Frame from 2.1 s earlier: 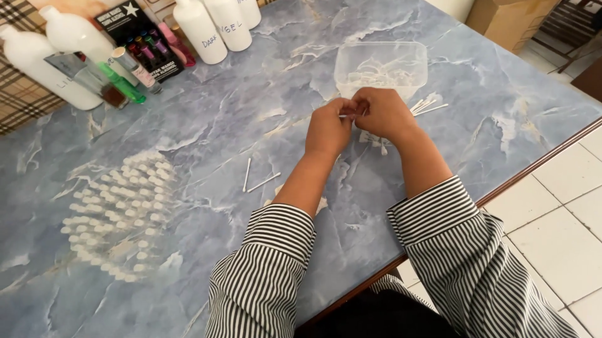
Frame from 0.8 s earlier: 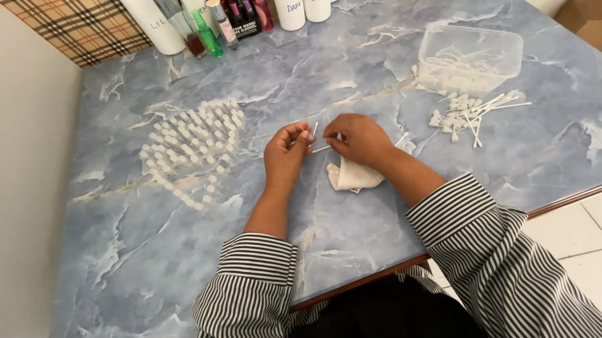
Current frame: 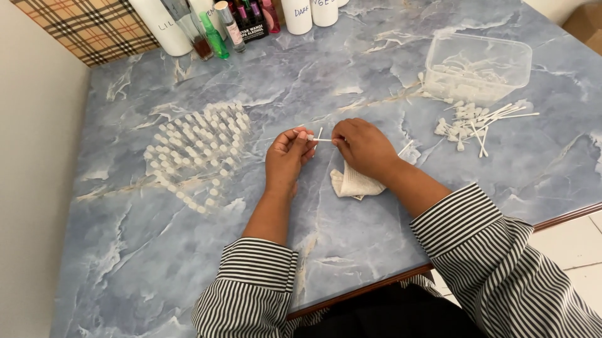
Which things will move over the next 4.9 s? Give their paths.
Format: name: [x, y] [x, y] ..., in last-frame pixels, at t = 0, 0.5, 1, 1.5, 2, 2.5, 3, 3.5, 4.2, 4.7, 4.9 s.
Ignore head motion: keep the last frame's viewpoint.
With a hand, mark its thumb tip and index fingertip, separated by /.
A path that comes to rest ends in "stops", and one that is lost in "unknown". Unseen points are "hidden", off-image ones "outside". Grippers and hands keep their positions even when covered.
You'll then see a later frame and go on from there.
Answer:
white cotton swab: [325, 140] [323, 140] [323, 140] [324, 141] [324, 141] [324, 142] [326, 142] [336, 147] stops
folded white cloth: [357, 182] [357, 182] [357, 182] [357, 182] [357, 182] [357, 182] [357, 182] [357, 182] [358, 182] [356, 180] [353, 167]
left hand: [303, 132]/[304, 130] [315, 137]/[311, 132] [312, 136]/[310, 132] [314, 136]/[311, 133] [314, 137]/[311, 132] [312, 137]/[311, 131] [310, 139]/[309, 127] [310, 139]/[309, 127] [304, 136]/[306, 128] [313, 139]/[309, 128] [313, 142]/[310, 131]
right hand: [334, 140]/[338, 140] [333, 143]/[334, 141] [332, 144]/[334, 142] [332, 145]/[334, 145] [333, 145]/[335, 147] [331, 146]/[335, 148] [331, 146]/[332, 145] [342, 147]/[341, 144] [351, 197]/[342, 166] [345, 187]/[338, 171] [344, 165]/[339, 157]

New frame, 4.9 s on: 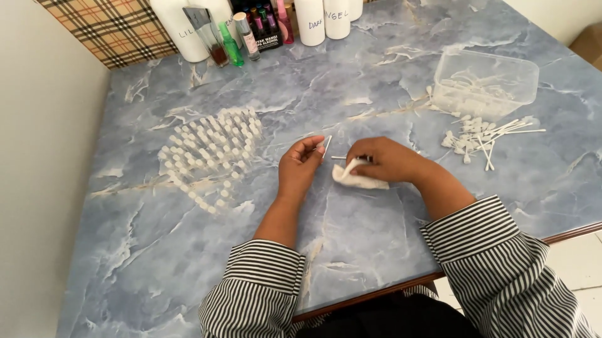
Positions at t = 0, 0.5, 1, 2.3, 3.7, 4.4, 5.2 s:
small clear vial with white cap: [314, 147] [328, 154] [331, 154] [336, 155] [335, 153] [336, 154] [337, 158]
folded white cloth: [359, 176] [349, 160] [354, 162] [354, 165] [351, 163] [355, 172] [355, 190]
left hand: [322, 149]/[320, 138] [335, 158]/[334, 148] [335, 156]/[338, 148] [338, 157]/[340, 151] [337, 158]/[336, 150] [335, 155]/[334, 147] [342, 159]/[338, 153]
right hand: [352, 173]/[347, 164] [345, 151]/[343, 138] [351, 153]/[347, 141] [349, 158]/[343, 147] [347, 155]/[345, 141] [347, 164]/[342, 155] [341, 155]/[338, 158]

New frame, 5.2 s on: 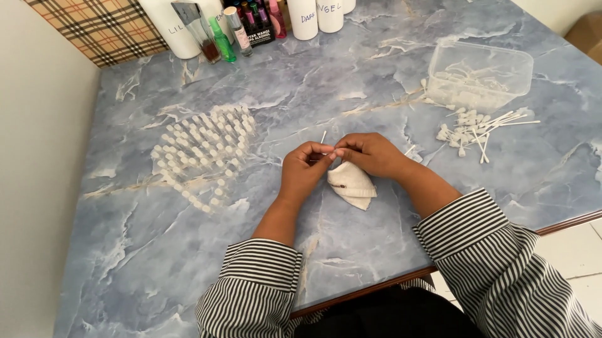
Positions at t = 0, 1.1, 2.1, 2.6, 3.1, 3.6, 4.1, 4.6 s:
small clear vial with white cap: [332, 153] [343, 121] [337, 132] [338, 125] [344, 125] [344, 125] [343, 125] [338, 122]
left hand: [337, 154]/[333, 148] [337, 143]/[333, 119] [339, 142]/[337, 135] [340, 134]/[338, 123] [337, 129]/[341, 123] [342, 134]/[338, 124] [341, 133]/[341, 120] [338, 131]/[334, 111]
right hand: [336, 150]/[333, 152] [346, 123]/[345, 113] [339, 134]/[336, 132] [341, 143]/[334, 113] [340, 142]/[343, 111] [344, 132]/[340, 113] stops

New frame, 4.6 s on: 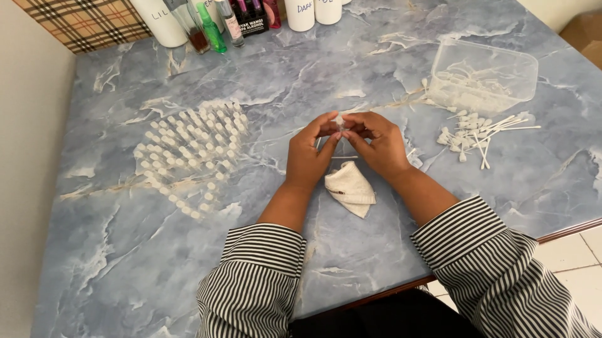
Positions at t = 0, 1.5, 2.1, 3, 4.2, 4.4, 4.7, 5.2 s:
small clear vial with white cap: [340, 124] [343, 133] [343, 126] [241, 141] hidden hidden hidden hidden
left hand: [340, 134]/[336, 112] [343, 135]/[344, 124] [344, 136]/[340, 120] [243, 154]/[235, 126] [171, 187]/[165, 171] [172, 187]/[165, 172] [173, 186]/[166, 172] [165, 178]/[161, 164]
right hand: [345, 132]/[345, 117] [345, 137]/[343, 123] [344, 133]/[343, 124] [246, 136]/[247, 125] [185, 176]/[180, 171] [185, 176]/[181, 173] [187, 177]/[182, 172] [188, 172]/[183, 166]

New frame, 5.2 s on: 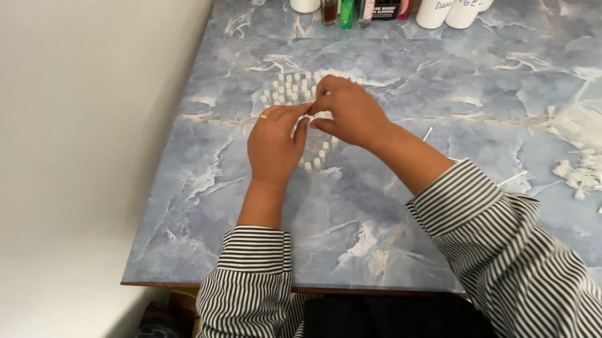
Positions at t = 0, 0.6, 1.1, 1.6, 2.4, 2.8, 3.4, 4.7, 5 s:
left hand: [304, 120]/[308, 106] [436, 153]/[444, 122] [441, 157]/[445, 125] [438, 155]/[445, 127] [438, 154]/[444, 127] [437, 154]/[444, 128] [437, 154]/[443, 127] [460, 140]/[469, 107] [594, 98]/outside
right hand: [316, 123]/[313, 116] [437, 137]/[440, 130] [436, 142]/[439, 133] [438, 143]/[441, 136] [438, 144]/[443, 137] [438, 144]/[442, 137] [437, 145]/[440, 138] [467, 124]/[465, 114] outside

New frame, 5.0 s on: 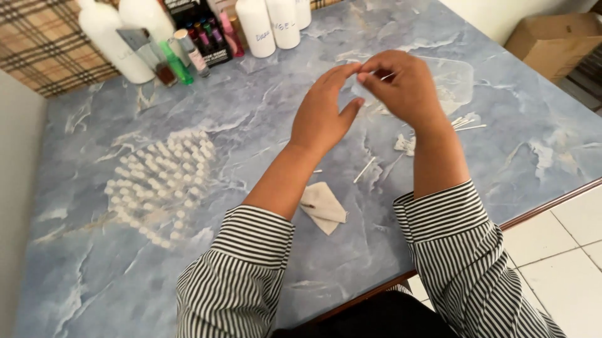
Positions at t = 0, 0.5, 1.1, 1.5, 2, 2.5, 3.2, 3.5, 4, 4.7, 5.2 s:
small clear vial with white cap: hidden hidden hidden hidden hidden hidden [307, 111] [289, 139] [279, 149] [285, 146] [286, 148]
left hand: [361, 99]/[361, 65] [413, 75]/[419, 62] [408, 93]/[410, 94] [406, 88]/[408, 93] [400, 93]/[411, 99] [408, 57]/[425, 50] [306, 120]/[303, 110] [287, 150]/[289, 141] [283, 153]/[279, 139] [284, 149]/[282, 142] [289, 153]/[286, 145]
right hand: [361, 76]/[361, 74] [430, 62]/[427, 68] [431, 92]/[430, 94] [429, 88]/[424, 92] [431, 88]/[415, 91] [429, 58]/[420, 49] [311, 114]/[306, 100] [295, 141]/[290, 131] stops

